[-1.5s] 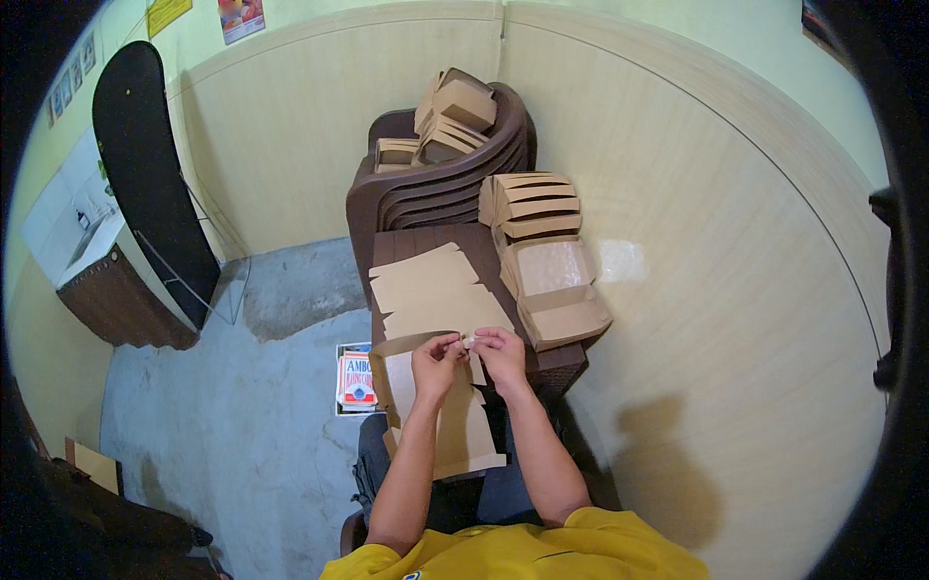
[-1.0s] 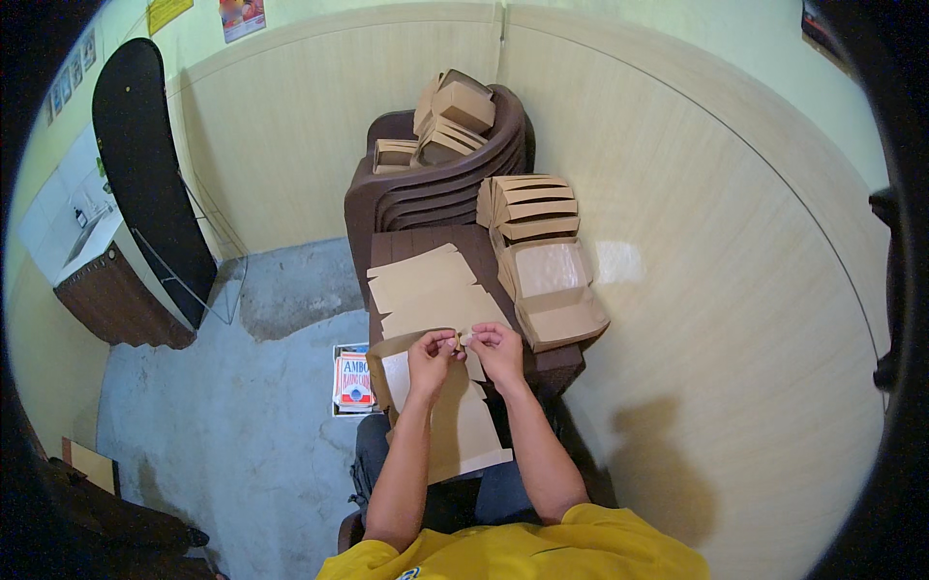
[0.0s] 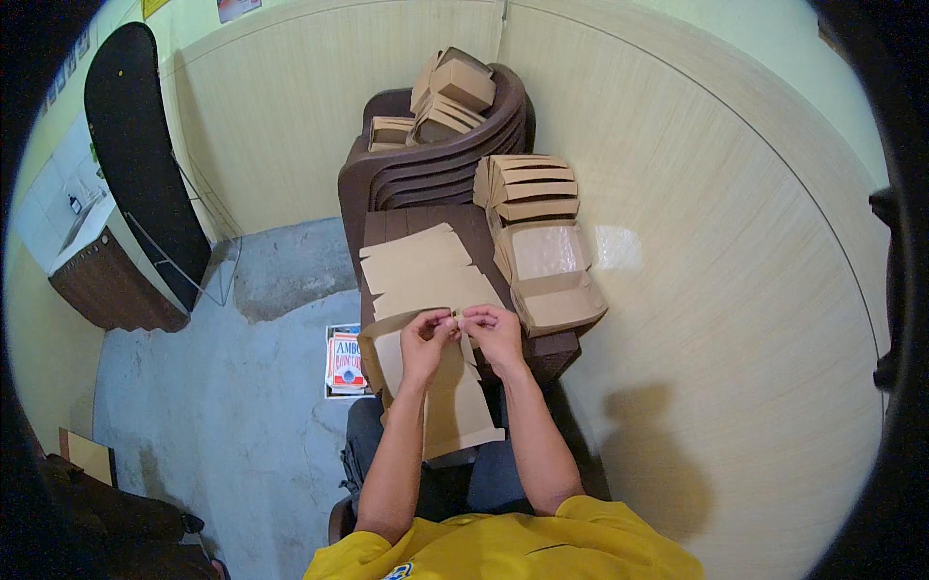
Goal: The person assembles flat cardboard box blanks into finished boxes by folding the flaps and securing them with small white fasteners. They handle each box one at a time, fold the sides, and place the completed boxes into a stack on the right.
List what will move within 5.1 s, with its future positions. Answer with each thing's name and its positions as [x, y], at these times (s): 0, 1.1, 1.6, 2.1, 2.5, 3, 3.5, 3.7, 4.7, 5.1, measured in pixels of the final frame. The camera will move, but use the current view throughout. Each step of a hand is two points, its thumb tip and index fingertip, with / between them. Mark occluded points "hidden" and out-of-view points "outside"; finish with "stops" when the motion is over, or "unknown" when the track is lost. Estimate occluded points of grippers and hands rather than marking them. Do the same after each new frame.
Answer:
brown cardboard clamshell box: [434, 383] [425, 368] [404, 351] [403, 338] [406, 333] [411, 327] [410, 331] [409, 329] [446, 308] [424, 304]
left hand: [451, 320]/[450, 314] [455, 314]/[447, 296] [462, 328]/[460, 316] [454, 334]/[448, 327] [455, 321]/[455, 315] [458, 317]/[457, 306] [455, 316]/[454, 302] [452, 314]/[452, 302] [452, 372]/[462, 364] [435, 311]/[435, 299]
right hand: [460, 325]/[462, 313] [454, 325]/[455, 294] [456, 332]/[466, 318] [463, 325]/[463, 313] [463, 317]/[472, 291] [460, 311]/[471, 287] [466, 313]/[467, 306] [459, 313]/[458, 306] [509, 282]/[523, 250] [499, 302]/[491, 284]

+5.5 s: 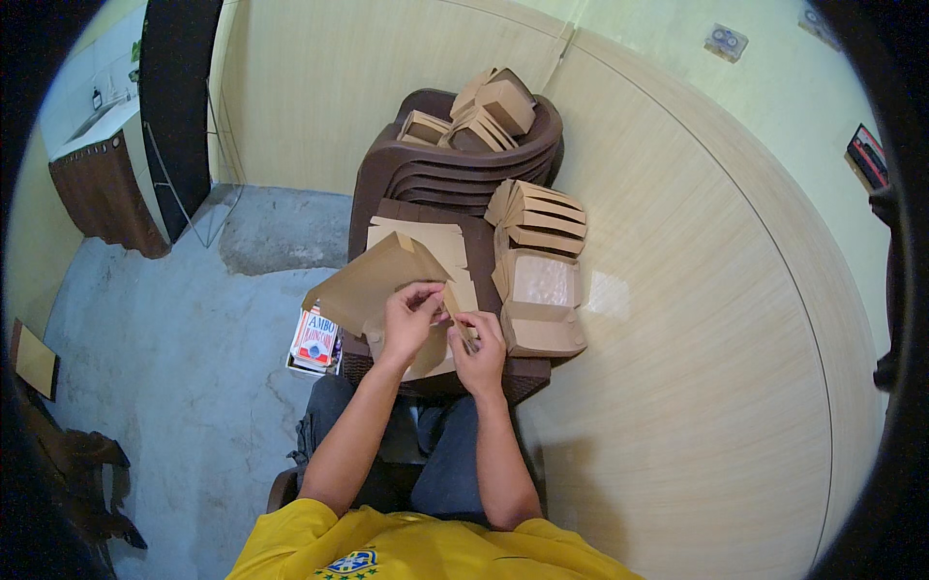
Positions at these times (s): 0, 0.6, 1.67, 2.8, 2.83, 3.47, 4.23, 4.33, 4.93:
brown cardboard clamshell box: [392, 300] [400, 311] [399, 335] [406, 333] [403, 336] [412, 327] [410, 304] stops
left hand: [441, 295]/[443, 290] [452, 326]/[452, 319] [444, 328]/[446, 319] [460, 330]/[451, 317] [463, 327]/[453, 316] [462, 335]/[464, 322] [455, 305]/[449, 298] [450, 304]/[449, 302] [455, 304]/[456, 305]
right hand: [454, 329]/[459, 317] [461, 323]/[460, 326] [456, 328]/[455, 330] [466, 322]/[476, 322] [464, 323]/[474, 322] [470, 302]/[478, 302] [461, 327]/[458, 293] [463, 323]/[462, 292] [468, 313]/[484, 307]

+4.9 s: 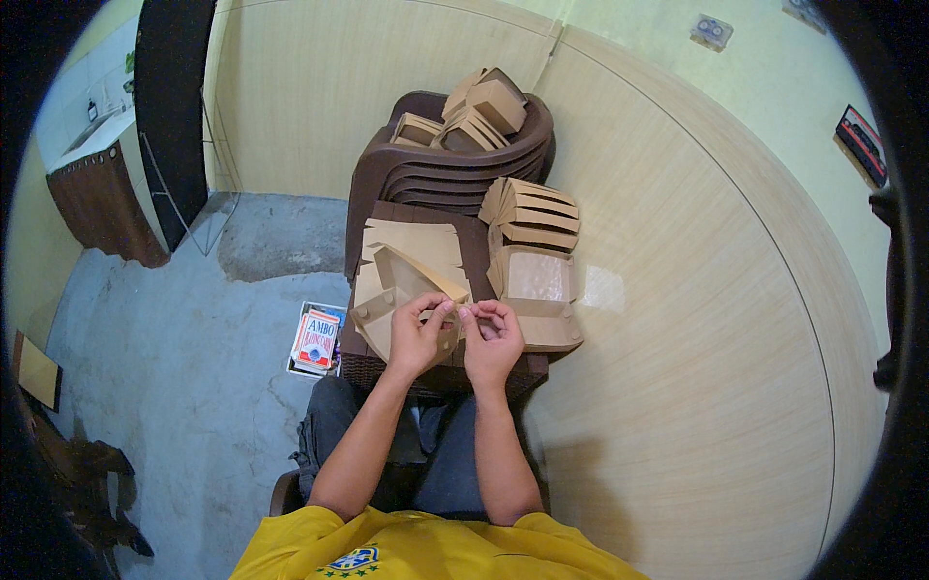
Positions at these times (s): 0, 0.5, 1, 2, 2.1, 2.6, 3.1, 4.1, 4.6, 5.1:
brown cardboard clamshell box: [406, 304] [403, 323] [406, 319] [402, 323] [402, 325] [400, 317] [398, 325] [405, 331] [395, 339] [398, 326]
left hand: [450, 302]/[451, 303] [450, 309]/[450, 311] [452, 313]/[451, 310] [450, 320]/[448, 317] [451, 321]/[449, 318] [447, 317]/[447, 316] [452, 319]/[455, 318] [458, 322]/[459, 324] [453, 319]/[452, 315] [452, 316]/[449, 311]
right hand: [462, 310]/[479, 303] [468, 311]/[486, 313] [466, 316]/[476, 321] [466, 319]/[482, 322] [467, 319]/[483, 323] [462, 321]/[474, 319] [465, 325]/[466, 320] [468, 328]/[471, 322] [463, 325]/[465, 319] [461, 327]/[461, 318]

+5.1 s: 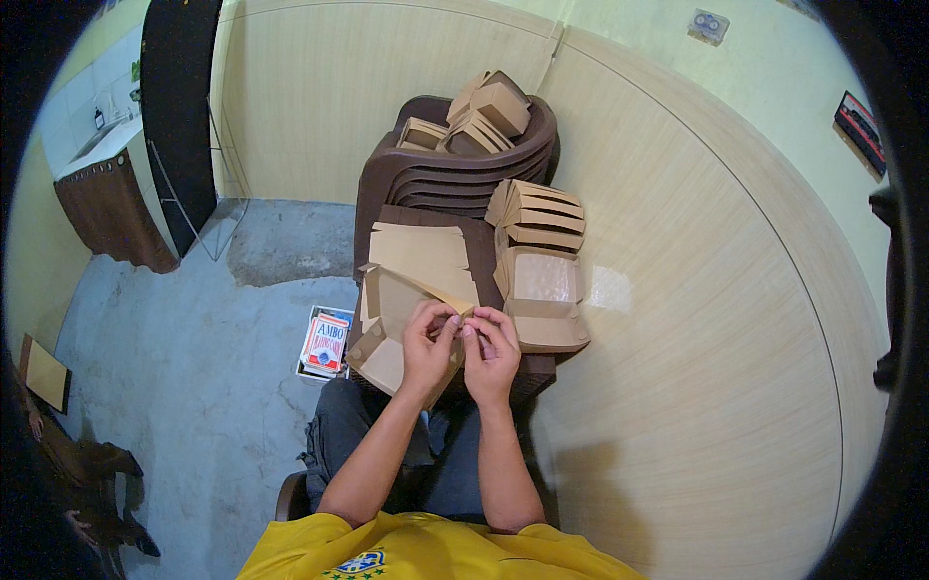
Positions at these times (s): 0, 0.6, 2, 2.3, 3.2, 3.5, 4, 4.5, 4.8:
brown cardboard clamshell box: [404, 328] [406, 317] [425, 287] [443, 279] [443, 275] [446, 272] [426, 284] stops
left hand: [458, 317]/[455, 312] [458, 319]/[454, 313] [487, 317]/[477, 292] [469, 336]/[479, 315] [458, 323]/[452, 320] [455, 314]/[458, 308] [463, 310]/[458, 301] stops
right hand: [466, 328]/[466, 319] [466, 325]/[477, 313] [480, 323]/[491, 304] [493, 312]/[491, 308] [480, 318]/[490, 299] [473, 313]/[481, 293] [482, 310]/[481, 292] stops

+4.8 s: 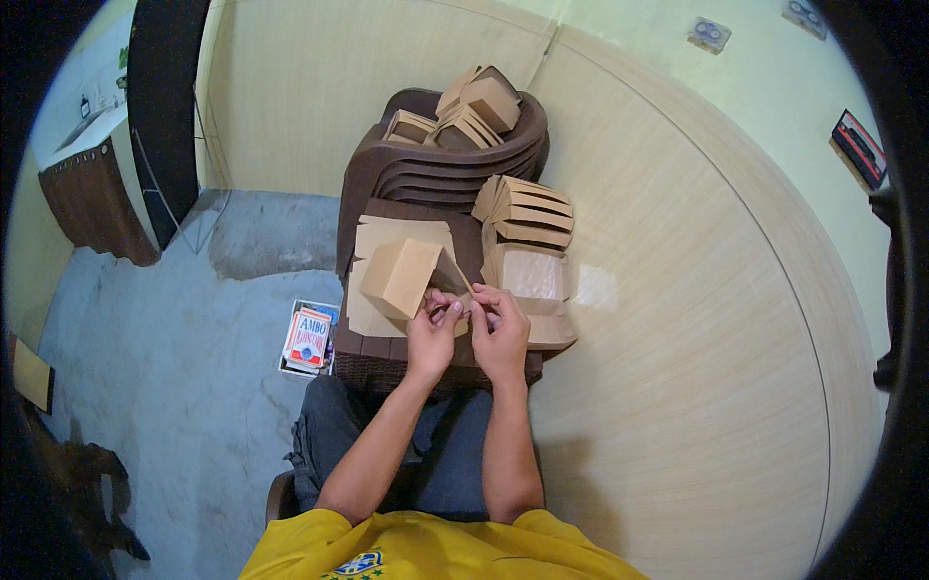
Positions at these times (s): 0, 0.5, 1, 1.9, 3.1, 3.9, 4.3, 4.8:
brown cardboard clamshell box: [414, 281] [410, 289] [407, 285] [399, 295] [391, 279] [446, 260] [436, 298] [429, 302]
left hand: [458, 303]/[445, 301] [450, 298]/[438, 296] [459, 299]/[457, 290] [453, 300]/[455, 299] [451, 299]/[451, 292] [421, 338]/[439, 320] [391, 292]/[350, 263] [343, 276]/[383, 269]
right hand: [474, 304]/[475, 292] [480, 299]/[482, 291] [482, 298]/[482, 289] [471, 305]/[471, 295] [460, 311]/[464, 302] [482, 295]/[539, 261] [510, 309]/[526, 268] [495, 319]/[497, 292]

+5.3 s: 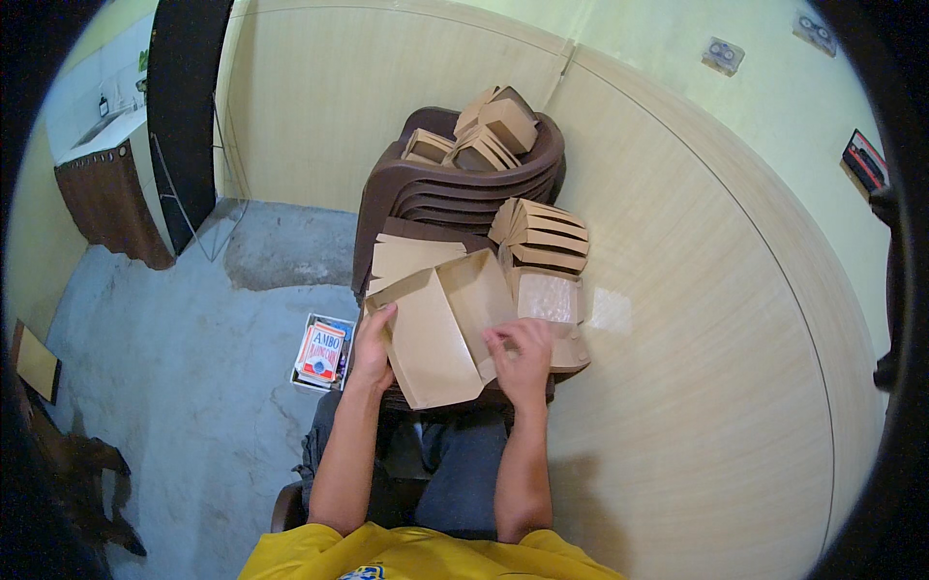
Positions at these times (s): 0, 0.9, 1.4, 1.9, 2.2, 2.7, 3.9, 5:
brown cardboard clamshell box: [443, 326] [562, 281] [551, 311] [551, 311] stops
flat cardboard box blank: [405, 258] [405, 258] [405, 258] [405, 258] [405, 258] [405, 258] [421, 299] [423, 292]
left hand: [392, 304]/[407, 295] [527, 322]/[518, 277] [480, 318]/[468, 279] [438, 363]/[434, 334] [447, 364]/[446, 330] [510, 372]/[508, 337] [421, 348]/[412, 337] [407, 337]/[409, 325]
right hand: [481, 336]/[500, 321] [533, 342]/[539, 326] [529, 360]/[529, 350] [520, 353]/[523, 344] [510, 349]/[513, 341] [520, 364]/[536, 348] [459, 355]/[462, 346] [475, 344]/[475, 338]

